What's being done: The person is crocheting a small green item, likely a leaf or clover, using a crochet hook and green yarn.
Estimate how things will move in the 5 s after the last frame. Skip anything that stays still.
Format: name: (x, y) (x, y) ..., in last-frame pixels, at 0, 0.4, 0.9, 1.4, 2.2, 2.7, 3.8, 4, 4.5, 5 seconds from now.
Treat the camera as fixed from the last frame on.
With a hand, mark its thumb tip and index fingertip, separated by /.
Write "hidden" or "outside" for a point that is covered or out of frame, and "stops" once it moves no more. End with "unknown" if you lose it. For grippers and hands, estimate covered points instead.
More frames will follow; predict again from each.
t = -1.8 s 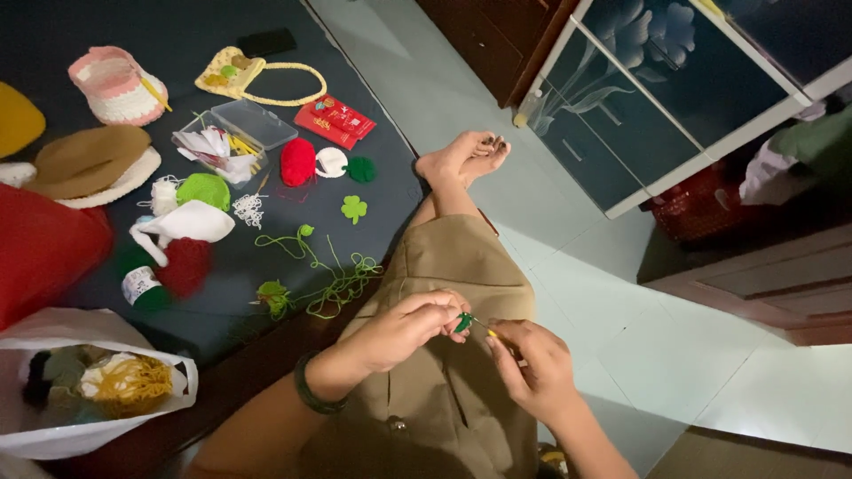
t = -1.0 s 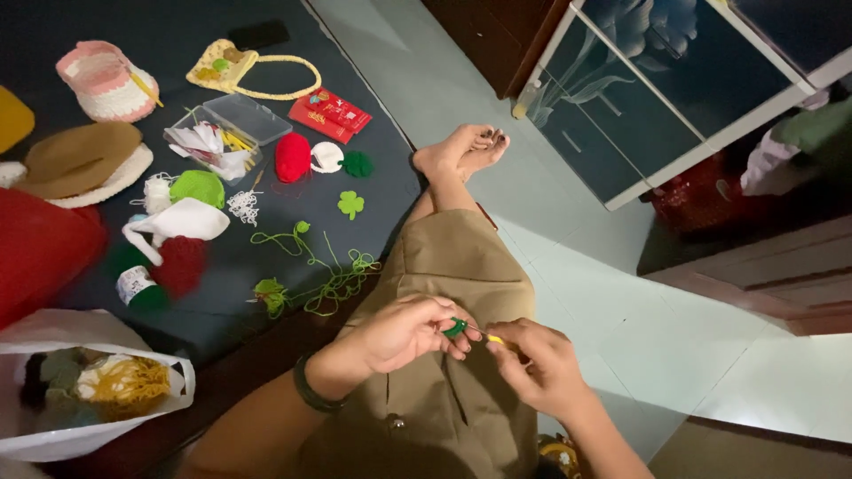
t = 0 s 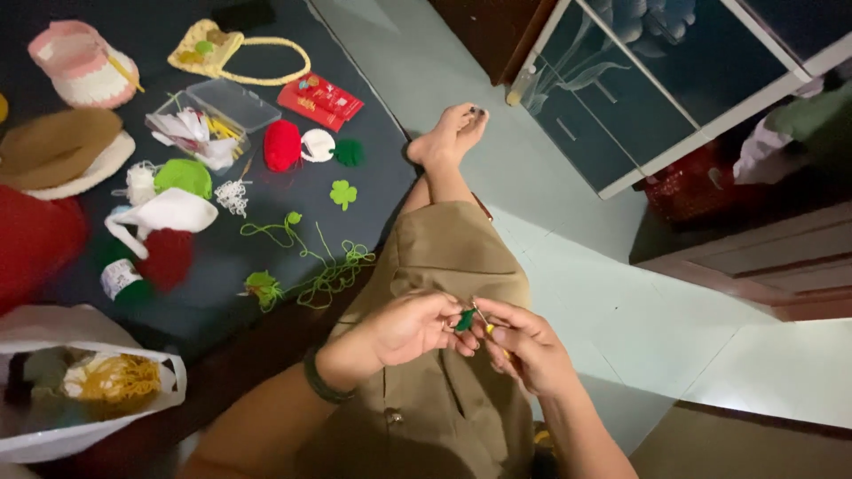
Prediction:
yellow-handled crochet hook: (490, 329) (487, 328) (495, 305) (481, 291) (470, 301) (477, 299) (476, 291) (478, 295) stops
small dark green crochet piece: (463, 321) (467, 319) (475, 292) (462, 276) (456, 286) (464, 283) (469, 293) (468, 295) stops
left hand: (453, 304)/(451, 323) (456, 302)/(461, 314) (455, 282)/(472, 270) (445, 292)/(446, 274) (449, 290)/(452, 289) (452, 286)/(457, 274) (460, 301)/(462, 303) (461, 306)/(461, 304) (457, 304)/(453, 301) (451, 312)/(452, 299)
right hand: (497, 335)/(479, 303) (494, 335)/(476, 302) (503, 311)/(492, 286) (489, 298)/(484, 267) (477, 308)/(472, 276) (479, 307)/(477, 270) (477, 295)/(463, 283) (476, 298)/(463, 285) (469, 302)/(457, 284) (469, 308)/(465, 295)

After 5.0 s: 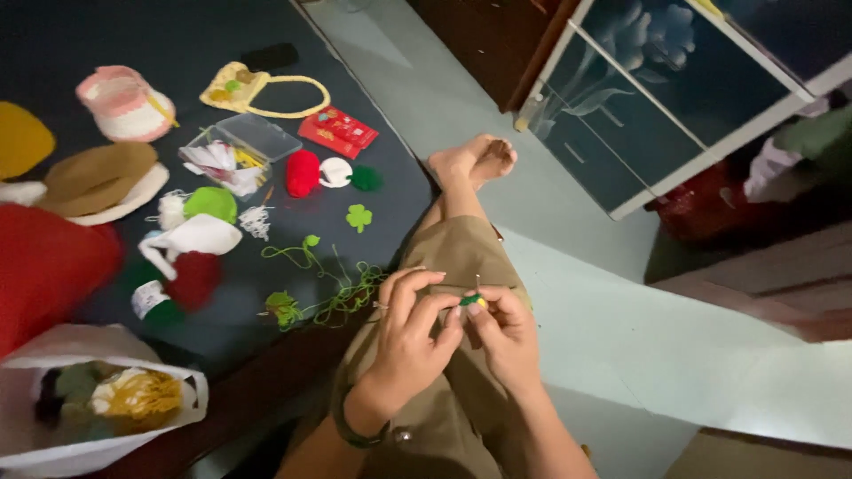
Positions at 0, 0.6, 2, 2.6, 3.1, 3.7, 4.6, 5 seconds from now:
small dark green crochet piece: (470, 301) (466, 297) (461, 300) (460, 303) (461, 305) (463, 308) (466, 311) (465, 318)
left hand: (457, 311)/(457, 298) (454, 313)/(455, 298) (461, 315)/(459, 303) (456, 311)/(459, 304) (458, 312)/(460, 307) (456, 315)/(458, 311) (462, 319)/(462, 316) (467, 327)/(458, 327)

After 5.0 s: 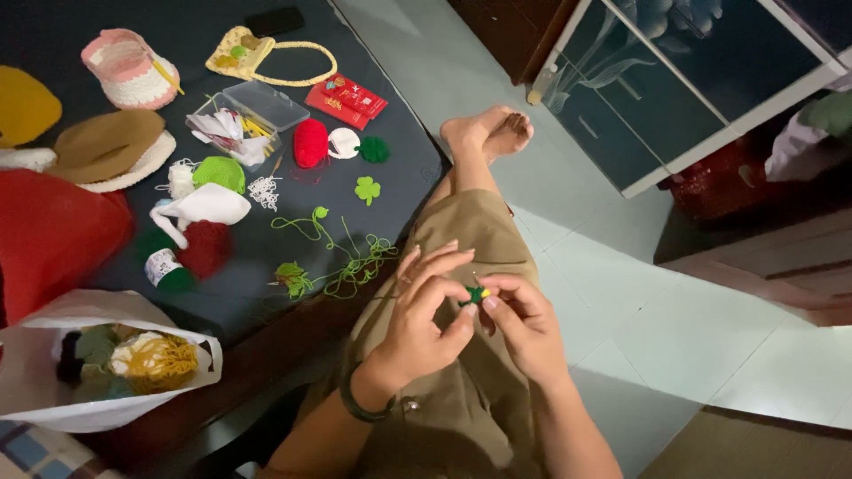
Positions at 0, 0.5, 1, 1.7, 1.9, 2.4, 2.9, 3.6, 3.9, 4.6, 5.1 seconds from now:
yellow-handled crochet hook: (485, 293) (500, 297) (489, 286) (485, 290) (485, 289) (481, 291) (484, 318) (485, 320) (486, 327) (472, 300) (473, 292)
small dark green crochet piece: (474, 294) (487, 301) (477, 285) (476, 292) (475, 292) (469, 297) (469, 301) (473, 307) (467, 314) (464, 276) (462, 282)
left hand: (476, 302)/(468, 301) (440, 307)/(433, 297) (439, 294)/(461, 282) (462, 288)/(474, 266) (462, 283)/(478, 269) (465, 284)/(471, 280) (441, 289)/(437, 300) (414, 284)/(427, 284) (437, 301)/(427, 293) (458, 291)/(460, 250) (457, 291)/(453, 246)
right hand: (490, 302)/(483, 281) (502, 304)/(496, 284) (491, 295)/(487, 268) (495, 292)/(490, 283) (491, 292)/(485, 283) (477, 295)/(476, 297) (478, 294)/(471, 300) (482, 300)/(475, 295) (477, 313)/(470, 311) (475, 280)/(468, 275) (468, 298)/(481, 276)

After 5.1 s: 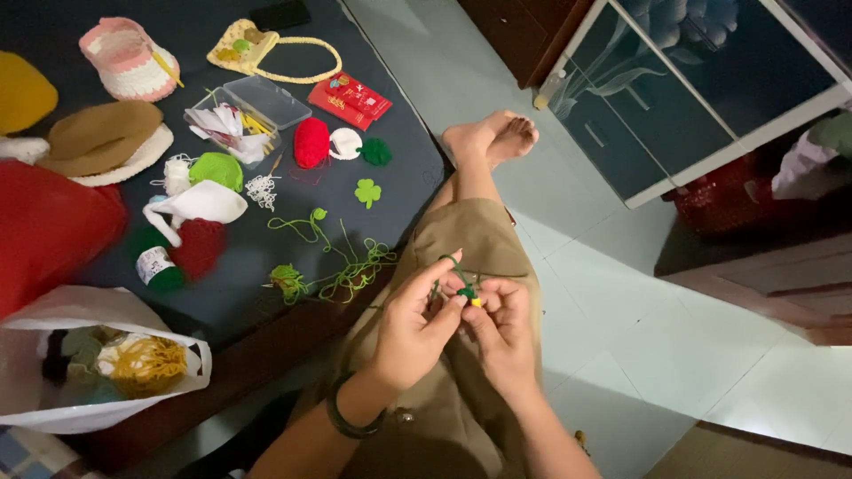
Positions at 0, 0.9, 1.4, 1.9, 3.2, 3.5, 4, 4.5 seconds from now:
left hand: (462, 302)/(460, 256) (465, 305)/(467, 275) (460, 304)/(456, 256) (459, 305)/(457, 254) (471, 297)/(466, 244) (473, 296)/(466, 241) (468, 293)/(447, 232) (462, 300)/(450, 247)
right hand: (472, 308)/(486, 285) (480, 312)/(482, 294) (474, 308)/(473, 285) (476, 312)/(466, 281) (482, 312)/(494, 285) (485, 311)/(497, 280) (487, 312)/(494, 283) (476, 322)/(470, 296)

